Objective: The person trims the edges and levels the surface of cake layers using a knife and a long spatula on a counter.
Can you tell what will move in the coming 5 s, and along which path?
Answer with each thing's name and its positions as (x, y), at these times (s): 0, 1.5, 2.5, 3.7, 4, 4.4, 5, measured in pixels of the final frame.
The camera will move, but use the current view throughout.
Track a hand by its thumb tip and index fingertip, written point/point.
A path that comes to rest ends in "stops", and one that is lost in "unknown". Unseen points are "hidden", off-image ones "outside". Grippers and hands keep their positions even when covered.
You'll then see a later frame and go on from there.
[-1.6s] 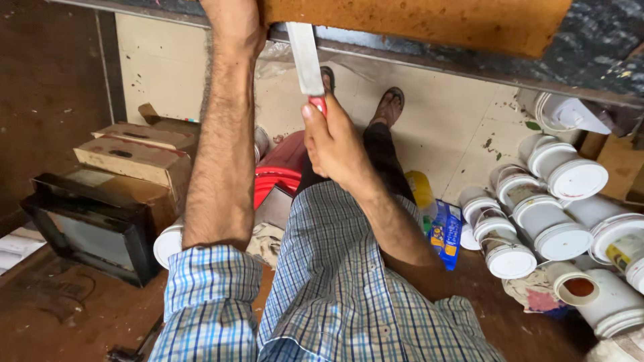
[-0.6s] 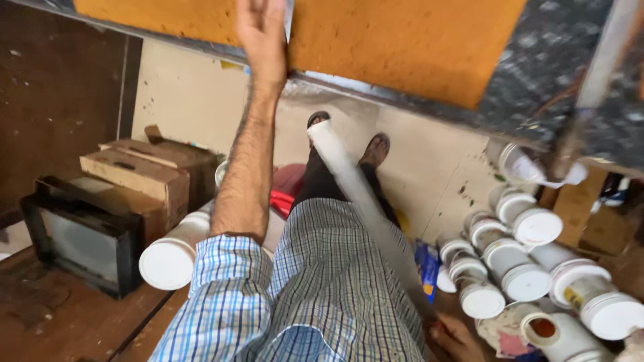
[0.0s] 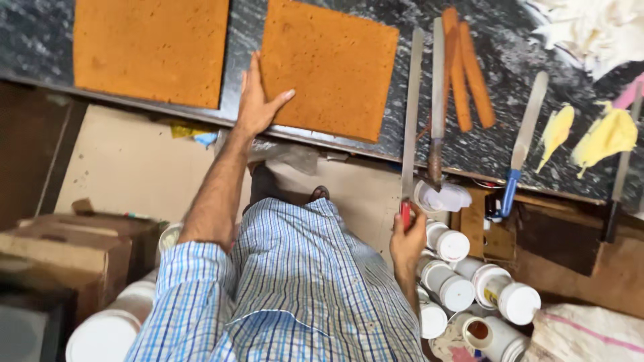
red-handled long knife: (412, 126) (361, 74) stops
square sponge cake layer: (327, 70) (256, 49) (140, 25) (35, 37) hidden hidden hidden
square sponge cake layer: hidden outside outside (196, 39) (104, 44) (93, 50) (125, 47)
left hand: (291, 95)/(249, 52) (212, 39)/(205, 19) (135, 16)/outside (127, 28)/(115, 6) (15, 29)/outside outside unknown
right hand: (397, 214)/(408, 205) (306, 68)/(313, 50) (334, 41)/(378, 34) (243, 63)/(249, 38) (163, 71)/(189, 48) (132, 54)/(163, 33) (163, 25)/(181, 15)

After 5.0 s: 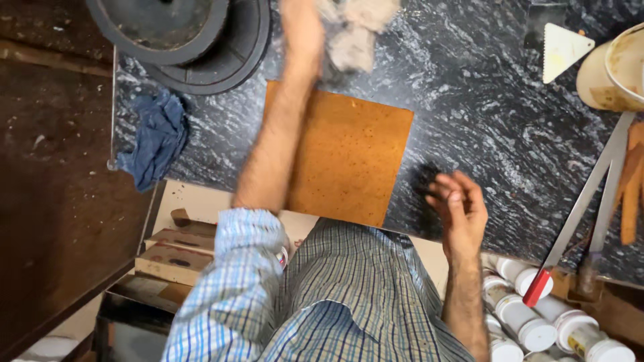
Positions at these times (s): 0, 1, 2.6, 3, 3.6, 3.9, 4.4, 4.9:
square sponge cake layer: (340, 156) (340, 156) (340, 156) (340, 156) (340, 156) (363, 156) (341, 146) (318, 134)
bundle of frayed rags: hidden (501, 118) (489, 113) (376, 99) (189, 76) (232, 49) stops
dark round cake turntable: (181, 30) (213, 7) outside outside stops
right hand: (453, 191)/(454, 172) (484, 130)/(530, 123) (479, 87)/(507, 80) unknown

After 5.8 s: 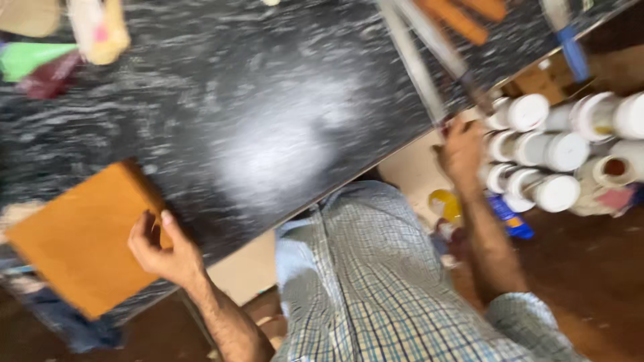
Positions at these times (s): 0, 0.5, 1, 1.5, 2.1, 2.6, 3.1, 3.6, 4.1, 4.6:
red-handled long knife: (415, 65) outside (430, 23) (458, 25) outside (561, 29) (510, 63) (362, 123) (288, 139) (320, 177)
brown-handled long knife: (438, 45) (438, 45) (495, 107) (510, 75) (497, 4) stops
bunch of cake crust strips: (461, 15) (461, 15) (461, 15) (461, 15) (461, 15) (441, 14) (348, 88) (310, 117) (273, 150) (273, 150)
left hand: (166, 215)/(146, 216) (393, 101)/(378, 80) (395, 123)/(367, 121) (416, 136)/(401, 125) (498, 161)/(487, 123) (448, 51)/(436, 1) (354, 102)/(329, 96) (276, 177)/(262, 182) (232, 271)/(237, 267) (211, 231)/(216, 228)
right hand: (434, 147)/(456, 117) (414, 119)/(425, 85) (486, 116)/(494, 90) (517, 94)/(526, 70) (490, 91)/(481, 66) (507, 124)/(524, 105) (491, 103)/(496, 87) (414, 118)/(406, 104) (383, 120)/(379, 103) (384, 165)/(382, 149)

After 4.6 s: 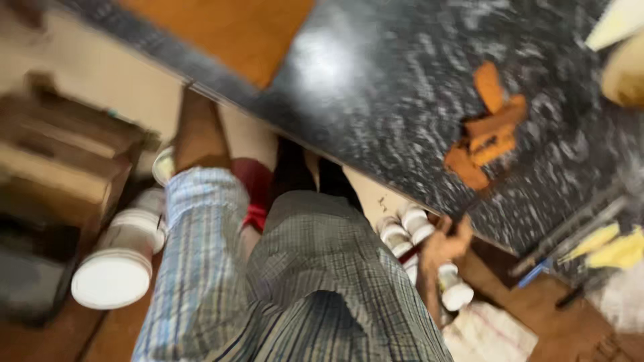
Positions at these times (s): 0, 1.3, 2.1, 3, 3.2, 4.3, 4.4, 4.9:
red-handled long knife: (483, 196) (461, 120) (397, 184) (422, 57) (256, 7) (511, 100) (475, 168) outside
bunch of cake crust strips: (488, 129) (488, 129) (281, 148) hidden hidden hidden hidden hidden
metal tray of cake scraps: hidden (336, 175) (267, 132) hidden hidden hidden hidden hidden
plastic tub of yellow syrup: (626, 72) (626, 72) (626, 72) (626, 72) (626, 72) (626, 72) (626, 72) outside
left hand: (214, 21)/(219, 26) (312, 207)/(313, 206) (260, 161)/(262, 157) (229, 144)/(237, 147) (189, 176)/(197, 172) (260, 145)/(270, 140) (277, 146)/(285, 141) (305, 145)/(308, 138)
right hand: (447, 218)/(460, 209) (470, 178)/(476, 168) (433, 228)/(417, 210) (334, 210)/(330, 203) (285, 207)/(278, 194) (548, 174)/(582, 146) (515, 144)/(544, 114) outside

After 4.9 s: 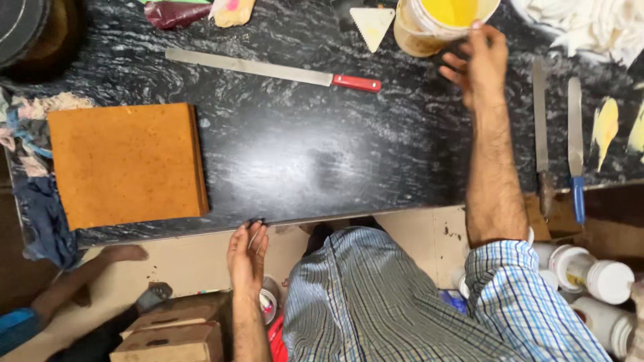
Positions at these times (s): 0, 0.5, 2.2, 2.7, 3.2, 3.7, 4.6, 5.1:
blue-handled spatula: (576, 149) (576, 149) (597, 145) (567, 144) (612, 153) (528, 134) (550, 157) (529, 148)
plastic tub of yellow syrup: (443, 20) (409, 6) (489, 14) (489, 14) (489, 14) (489, 14) (489, 14) hidden
left hand: (243, 229)/(247, 223) (283, 203)/(282, 196) unknown
right hand: (472, 25)/(476, 25) (429, 12)/(442, 3) (565, 197)/(589, 184) (534, 201)/(539, 179) (593, 185)/(578, 182) (521, 183)/(530, 161) (537, 202)/(534, 185) (522, 197)/(531, 178)

